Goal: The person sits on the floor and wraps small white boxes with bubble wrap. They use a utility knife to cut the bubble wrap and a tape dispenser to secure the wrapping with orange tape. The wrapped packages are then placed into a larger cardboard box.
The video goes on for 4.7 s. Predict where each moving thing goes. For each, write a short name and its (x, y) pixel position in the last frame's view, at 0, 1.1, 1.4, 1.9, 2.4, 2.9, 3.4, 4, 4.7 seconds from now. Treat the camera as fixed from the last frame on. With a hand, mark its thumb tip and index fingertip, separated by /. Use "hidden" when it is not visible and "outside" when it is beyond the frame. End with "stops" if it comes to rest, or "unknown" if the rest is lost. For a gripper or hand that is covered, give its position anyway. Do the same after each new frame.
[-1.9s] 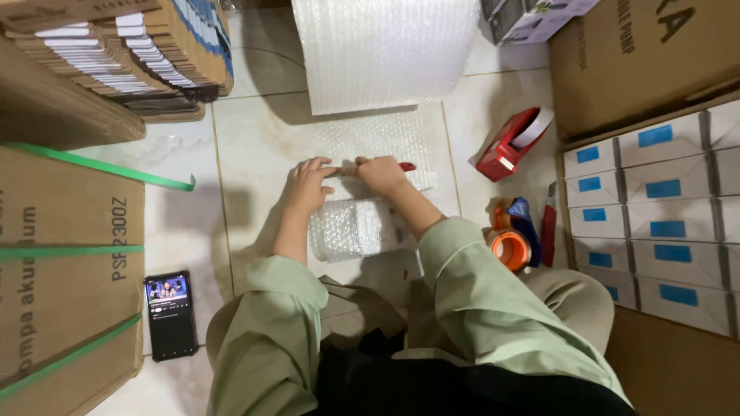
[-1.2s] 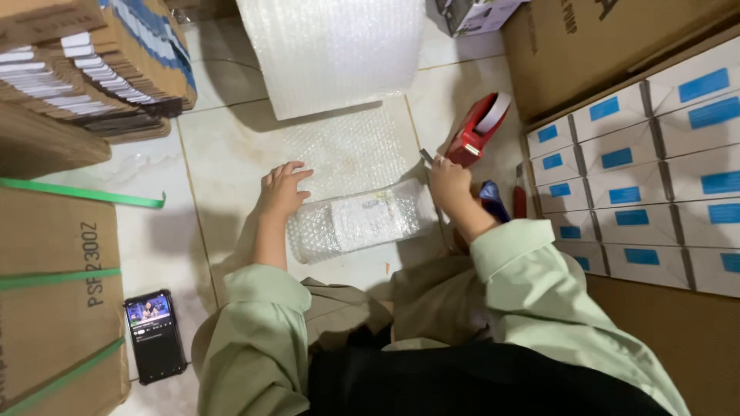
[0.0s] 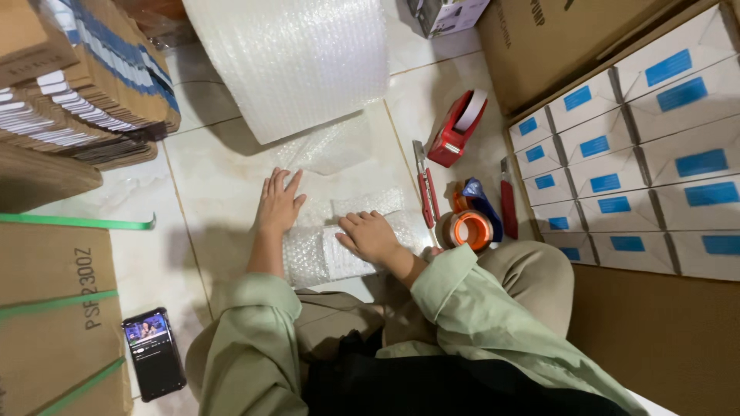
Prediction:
small white box in bubble wrap: (347, 251) (387, 255) (371, 283) (373, 359) (372, 350) (399, 314) (420, 269) (418, 263) (362, 336)
left hand: (305, 197)/(300, 173) (335, 220)/(340, 220) (334, 222)/(330, 221) (355, 267)/(348, 239) (349, 262)/(359, 252) (355, 258)/(363, 265) (348, 256)/(361, 251) (349, 257)/(364, 251) (345, 259)/(350, 264)
right hand: (338, 236)/(341, 226) (334, 243)/(340, 225) (331, 250)/(335, 232) (356, 253)/(356, 246) (411, 210)/(403, 213) (387, 253)/(376, 246) (451, 134)/(450, 139) (420, 158)/(418, 159) (346, 245)/(361, 250)

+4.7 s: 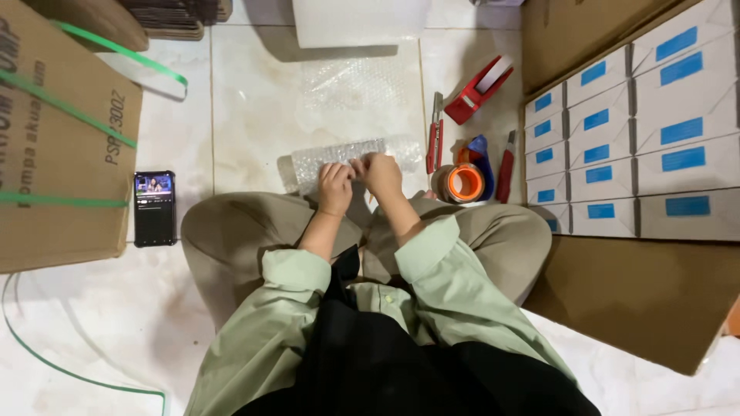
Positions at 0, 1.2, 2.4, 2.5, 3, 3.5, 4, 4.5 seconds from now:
small white box in bubble wrap: (354, 163) (328, 157) (373, 159) (373, 156) (365, 157) (362, 156) (364, 154) (366, 166)
left hand: (347, 172)/(351, 178) (311, 174)/(263, 177) (365, 186)/(334, 142) (370, 181)/(338, 151) (366, 174)/(355, 152) (360, 155)/(351, 155) (359, 150)/(358, 138) (360, 161)/(363, 150)
right hand: (351, 161)/(364, 172) (341, 182)/(355, 125) (425, 153)/(419, 111) (423, 172)/(419, 138) (374, 170)/(379, 144) (367, 150)/(376, 147) (367, 140)/(368, 131) (373, 157)/(378, 147)

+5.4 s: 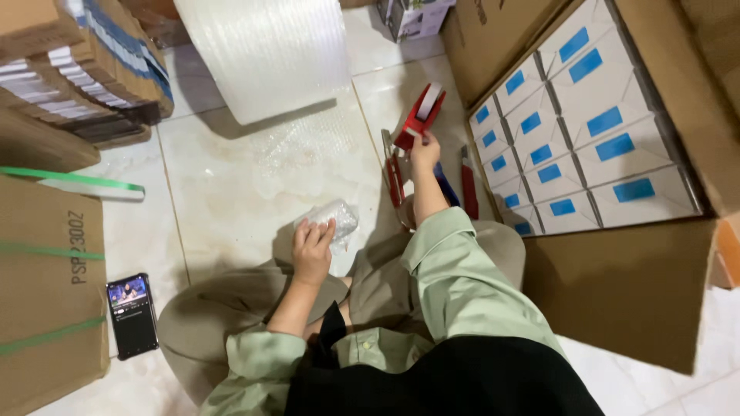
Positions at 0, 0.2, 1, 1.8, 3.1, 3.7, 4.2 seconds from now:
small white box in bubble wrap: (328, 224) (329, 221) (326, 224) (327, 229) (326, 218) (345, 243) (339, 237)
left hand: (324, 232)/(335, 222) (325, 230)/(335, 222) (323, 231)/(333, 224) (335, 239)/(333, 237) (340, 250)/(283, 214) (335, 266)/(322, 215) (339, 260)/(315, 211)
right hand: (416, 134)/(423, 129) (415, 124)/(416, 126) (352, 165)/(350, 164) (326, 224)/(343, 236) (347, 240)/(353, 195) (364, 235)/(333, 207) (356, 233)/(347, 229)

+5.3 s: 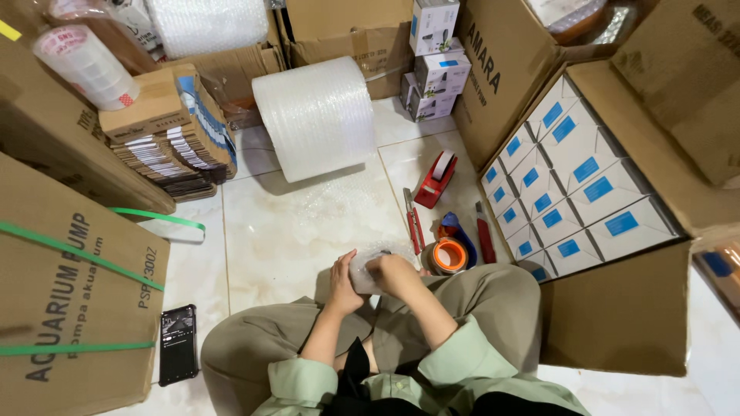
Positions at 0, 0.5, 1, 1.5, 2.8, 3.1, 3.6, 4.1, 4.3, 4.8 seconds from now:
small white box in bubble wrap: (375, 269) (378, 272) (370, 273) (371, 268) (352, 247) (351, 252) (357, 264) stops
left hand: (361, 298)/(355, 252) (370, 298)/(359, 252) (368, 296)/(353, 250) (369, 294)/(346, 246) (355, 265)/(328, 246) (356, 268)/(344, 249) (355, 263)/(348, 256) (356, 266)/(341, 262) (352, 263)/(350, 251) (348, 270)/(358, 260)
right hand: (373, 284)/(366, 275) (374, 283)/(370, 274) (376, 284)/(362, 267) (390, 255)/(375, 255) (362, 259)/(368, 228) (360, 256)/(359, 245) (361, 252)/(371, 235) (359, 261)/(358, 248) (361, 260)/(360, 250) (361, 251)/(364, 247)

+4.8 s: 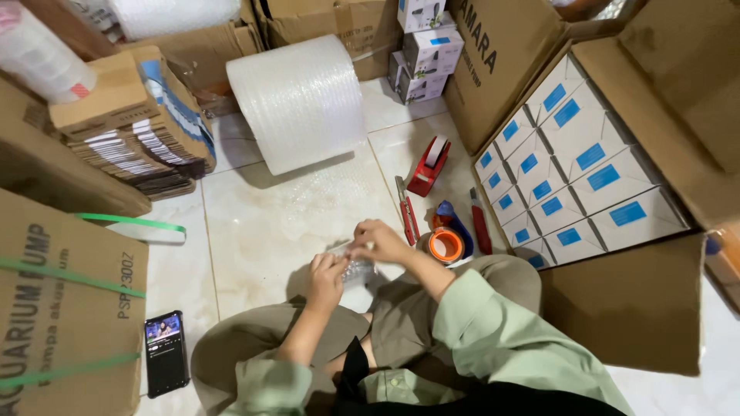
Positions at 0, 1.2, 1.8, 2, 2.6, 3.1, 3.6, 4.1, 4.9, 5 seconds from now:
blue tape dispenser with orange tape: (447, 235) (447, 235) (447, 235) (447, 235) (447, 235) (447, 235) (447, 235) (441, 229) (406, 228) (402, 232)
left hand: (340, 269)/(350, 259) (341, 268)/(354, 261) (347, 270)/(352, 274) (353, 274)/(345, 272) (353, 275)/(349, 262) (349, 279)/(348, 265) (344, 278)/(344, 264) (353, 277)/(348, 251) (345, 278)/(348, 256) (341, 275)/(348, 255)
right hand: (352, 250)/(355, 245) (382, 194)/(382, 195) (346, 259)/(358, 270) (350, 265)/(368, 272) (362, 280)/(368, 270) outside outside (449, 225)/(455, 202) (407, 248)/(409, 203) (401, 258)/(405, 213)

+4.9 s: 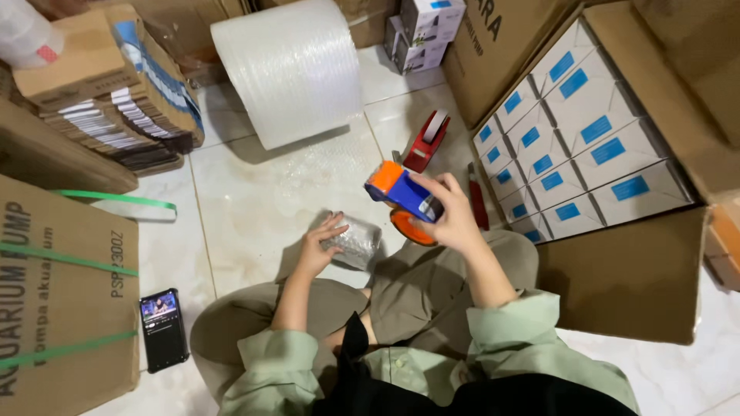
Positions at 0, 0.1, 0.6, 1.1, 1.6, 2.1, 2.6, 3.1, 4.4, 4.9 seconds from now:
small white box in bubble wrap: (354, 242) (352, 244) (354, 249) (305, 235) (335, 234) (324, 237) (290, 225) (315, 228) (299, 228) (320, 242)
blue tape dispenser with orange tape: (407, 201) (403, 205) (384, 252) (362, 248) (368, 246) (352, 236) (345, 245) (341, 233) (435, 207) (442, 211)
left hand: (344, 252)/(347, 230) (341, 249)/(347, 229) (373, 276)/(374, 222) (294, 247)/(287, 210) (344, 262)/(348, 225) (329, 257)/(332, 203) (281, 232)/(278, 196) (323, 250)/(325, 218) (308, 252)/(310, 208) (320, 253)/(318, 221)
right hand: (409, 220)/(412, 174) (404, 230)/(408, 185) (386, 267)/(369, 236) (372, 267)/(352, 239) (379, 264)/(355, 229) (361, 256)/(341, 221) (356, 263)/(335, 235) (355, 258)/(333, 221) (433, 209)/(427, 178) (329, 243)/(331, 215)

